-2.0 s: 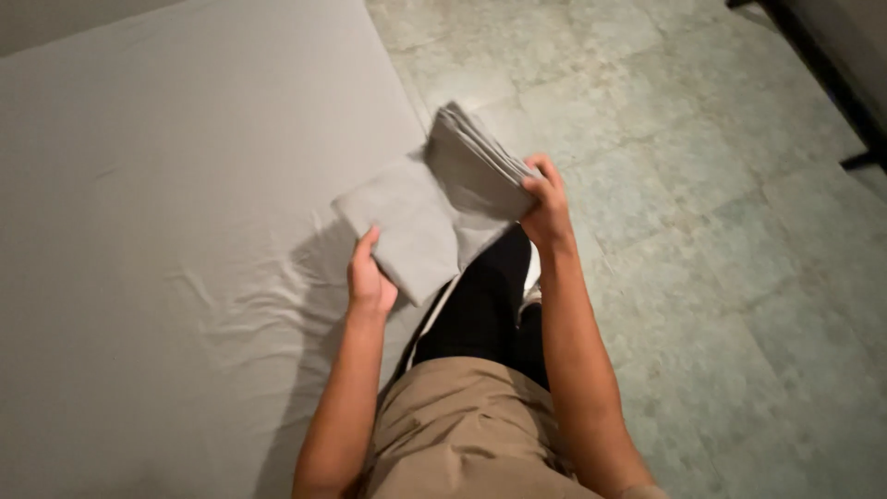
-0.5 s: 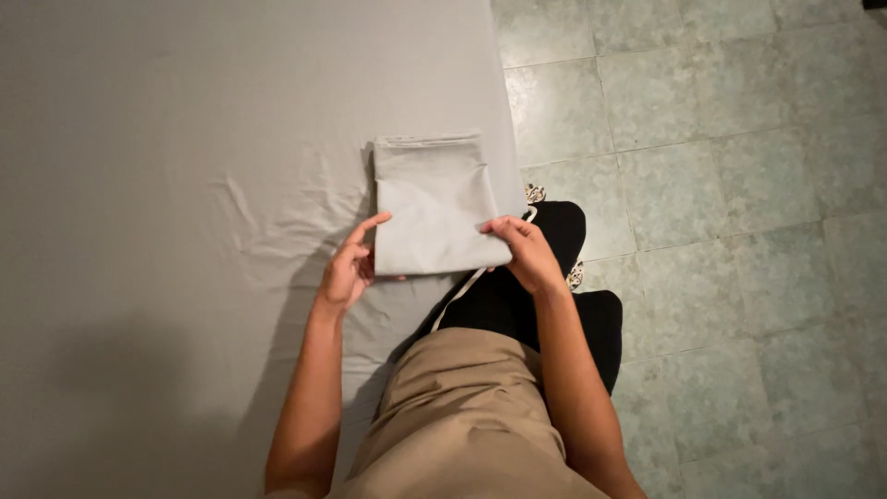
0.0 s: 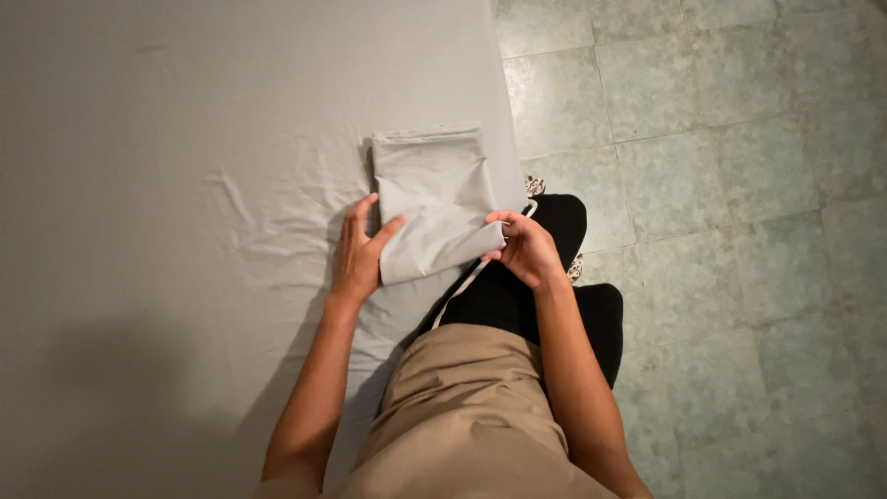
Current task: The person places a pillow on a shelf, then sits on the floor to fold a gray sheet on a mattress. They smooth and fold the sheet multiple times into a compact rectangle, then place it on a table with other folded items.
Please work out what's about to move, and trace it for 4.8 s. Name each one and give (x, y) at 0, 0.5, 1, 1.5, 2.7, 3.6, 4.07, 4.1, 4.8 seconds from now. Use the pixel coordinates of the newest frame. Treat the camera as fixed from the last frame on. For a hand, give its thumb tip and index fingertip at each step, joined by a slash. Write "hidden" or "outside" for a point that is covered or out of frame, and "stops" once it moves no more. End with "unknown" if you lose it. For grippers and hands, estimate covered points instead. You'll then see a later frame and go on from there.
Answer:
folded gray sheet: (435, 205) (437, 202) (431, 184) (436, 182) (423, 159) (423, 172) (447, 218) (452, 223) (543, 225)
left hand: (398, 224)/(377, 196) (398, 236)/(405, 213) (387, 210)/(375, 212) (394, 214)/(374, 192) (415, 149)/(393, 117) (404, 161)/(363, 139) (428, 205)/(408, 191) (429, 209)/(408, 192) (546, 209)/(506, 190)
right hand: (504, 228)/(487, 217) (492, 233)/(479, 204) (487, 215)/(477, 193) (484, 182)/(498, 201) (432, 152)/(442, 117) (436, 170)/(484, 134) (478, 206)/(487, 204) (483, 209)/(491, 206) (593, 213)/(609, 207)

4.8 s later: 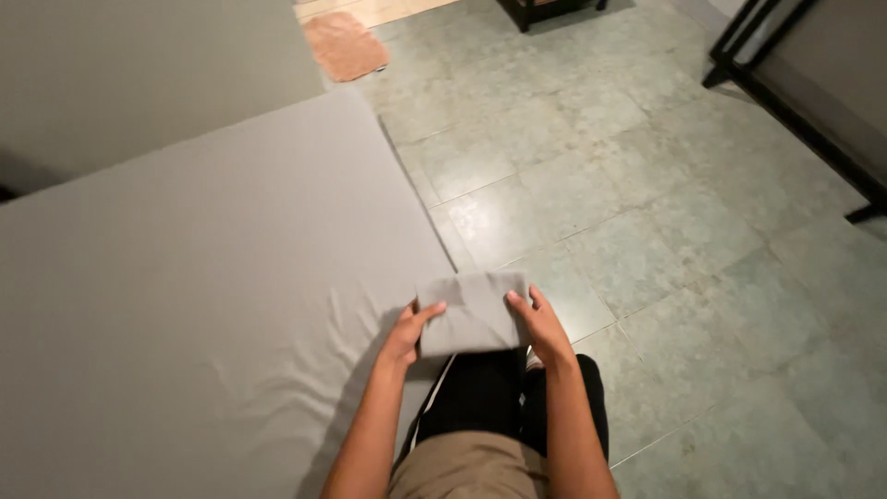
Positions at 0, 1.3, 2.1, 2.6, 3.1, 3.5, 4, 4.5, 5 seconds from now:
folded gray sheet: (473, 313) (690, 160) (741, 43) outside outside outside outside outside outside
left hand: (464, 300)/(436, 292) (674, 116)/(669, 113) outside/(723, 4) outside outside outside outside outside outside
right hand: (509, 293)/(527, 284) (740, 152)/(727, 158) (797, 50)/(784, 58) outside outside outside outside outside outside

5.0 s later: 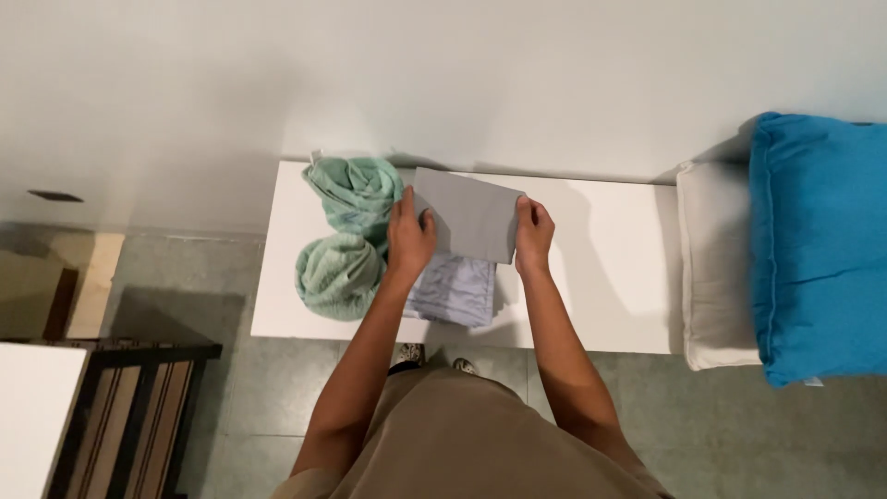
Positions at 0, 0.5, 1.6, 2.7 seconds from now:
folded gray sheet: (467, 216) (460, 254) (465, 250) (476, 242)
left hand: (427, 212)/(409, 187) (424, 255)/(404, 245) (429, 256)/(412, 239) (488, 262)/(487, 226)
right hand: (523, 198)/(520, 200) (508, 240)/(521, 241) (509, 240)/(518, 237) (481, 272)/(490, 244)

